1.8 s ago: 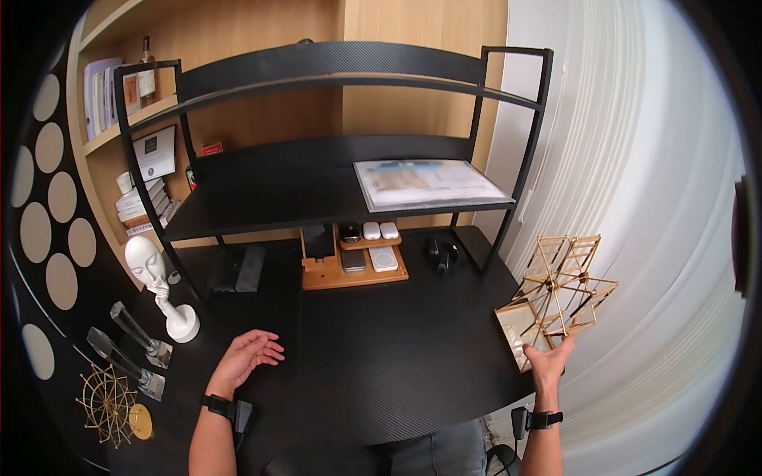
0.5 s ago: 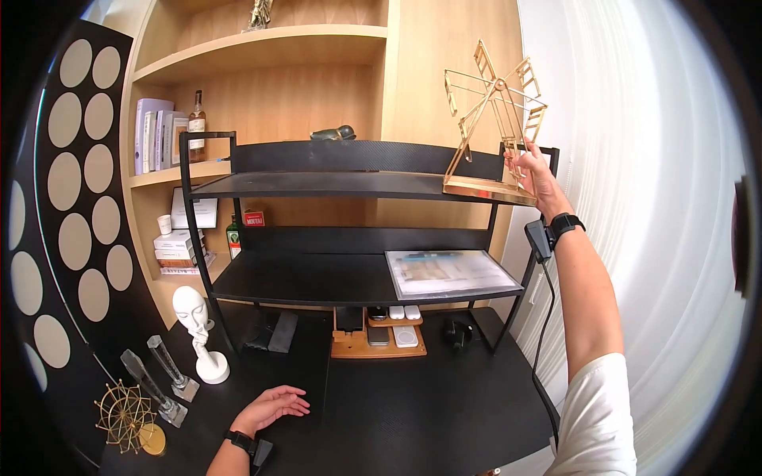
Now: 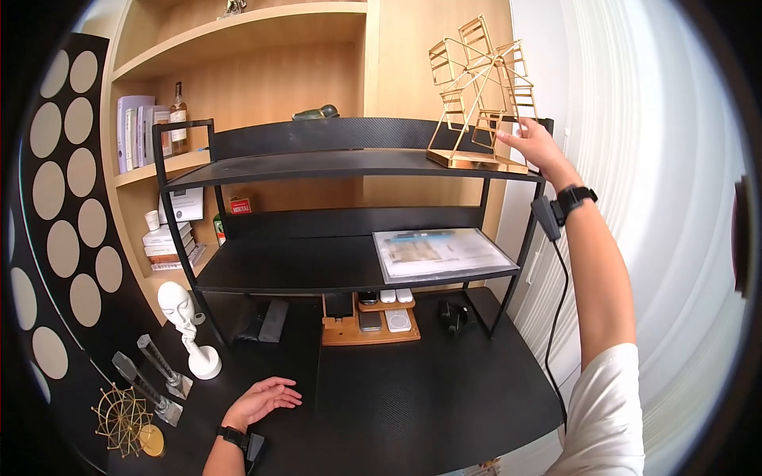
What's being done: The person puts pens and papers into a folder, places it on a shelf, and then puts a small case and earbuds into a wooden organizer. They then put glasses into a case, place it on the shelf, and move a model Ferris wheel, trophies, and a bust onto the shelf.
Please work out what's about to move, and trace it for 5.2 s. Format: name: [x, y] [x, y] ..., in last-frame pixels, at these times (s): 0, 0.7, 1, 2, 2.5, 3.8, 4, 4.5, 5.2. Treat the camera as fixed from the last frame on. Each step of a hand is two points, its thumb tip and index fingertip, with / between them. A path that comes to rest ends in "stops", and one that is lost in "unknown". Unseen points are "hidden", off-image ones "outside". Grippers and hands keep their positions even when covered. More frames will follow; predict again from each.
gold Ferris wheel with hanging frames and rectangular base: [480, 100] [466, 99] [464, 100] [450, 97] stops
gold spoked Ferris wheel with round base: [125, 420] [125, 420] [125, 420] [125, 420] [125, 420] [248, 415] [271, 413] [293, 59] [344, 106]
left hand: [282, 385]/[293, 383] [280, 386]/[293, 384] [280, 386]/[294, 384] [271, 396]/[279, 398] [202, 420]/[212, 421] [223, 441]/[209, 421] [248, 441]/[232, 406] [207, 396]/[221, 395] [209, 396]/[223, 395]
right hand: [498, 133]/[516, 121] [479, 162]/[500, 151] [477, 159]/[495, 147] [337, 358]/[342, 375] [323, 378]/[336, 392] [292, 422]/[279, 394] [310, 413]/[314, 403] [369, 43]/[370, 54] [379, 94]/[382, 99]

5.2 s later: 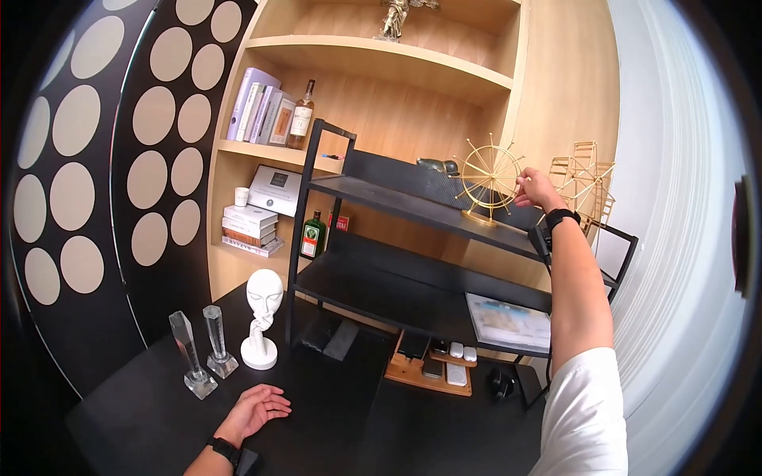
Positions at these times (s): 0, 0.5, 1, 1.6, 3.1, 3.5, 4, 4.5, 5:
tall crystal trophy with angled top: [189, 355] [189, 355] [189, 355] [188, 352] [403, 149] [409, 148] [408, 152] stops
left hand: [266, 389]/[279, 393] [268, 390]/[281, 393] [251, 389]/[258, 391] [201, 365]/[191, 366] [417, 183]/[401, 172] [436, 193]/[410, 191] [428, 189]/[406, 182] [206, 308]/[198, 303] [226, 353]/[211, 350]
right hand: [516, 177]/[515, 182] [515, 245]/[499, 259] [404, 405]/[399, 413] [392, 417]/[390, 423] stops

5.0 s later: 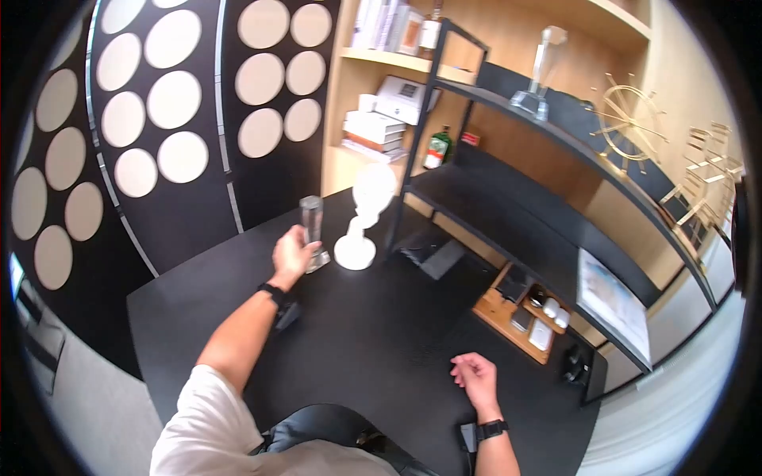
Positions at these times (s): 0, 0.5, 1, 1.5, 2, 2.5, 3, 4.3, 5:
crystal trophy with flat top: [312, 233] [419, 198] [490, 180] [498, 177] [506, 170] stops
white face bust sculpture: [366, 215] [366, 215] [366, 215] [366, 215] [366, 215] [366, 215] [364, 219] [441, 264] [443, 263]
left hand: [318, 245]/[303, 240] [420, 221]/[425, 202] [490, 195]/[497, 187] [494, 242]/[493, 213] [505, 216]/[498, 199] [358, 253]/[349, 237] [363, 270]/[356, 239] [417, 317]/[429, 270] [416, 315]/[429, 270]
right hand: [458, 360]/[452, 362] [456, 359]/[451, 362] [457, 359]/[451, 362] [456, 359]/[450, 361] [455, 361]/[450, 363] [457, 359]/[452, 363] [456, 359]/[452, 363] [459, 357]/[453, 360] [530, 366]/[522, 366]

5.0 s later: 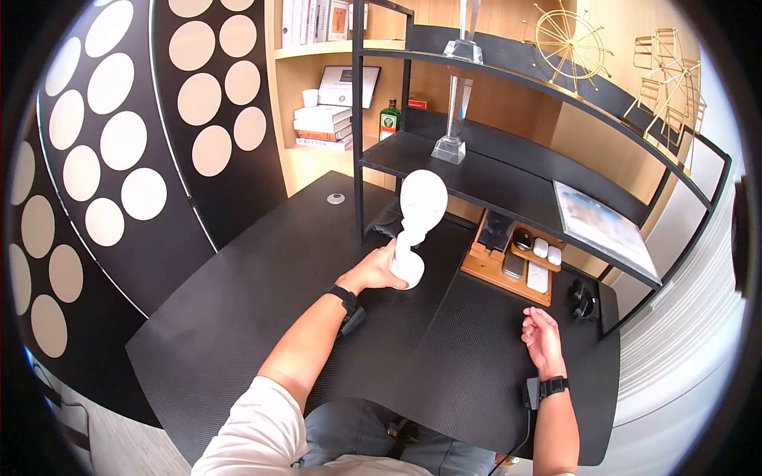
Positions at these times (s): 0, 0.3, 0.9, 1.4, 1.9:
white face bust sculpture: [417, 227] [441, 233] [469, 230] [470, 237] [462, 230]
right hand: [534, 310]/[526, 312] [535, 316]/[529, 317] [560, 318]/[556, 319] [567, 325]/[562, 327] [569, 327]/[564, 327]

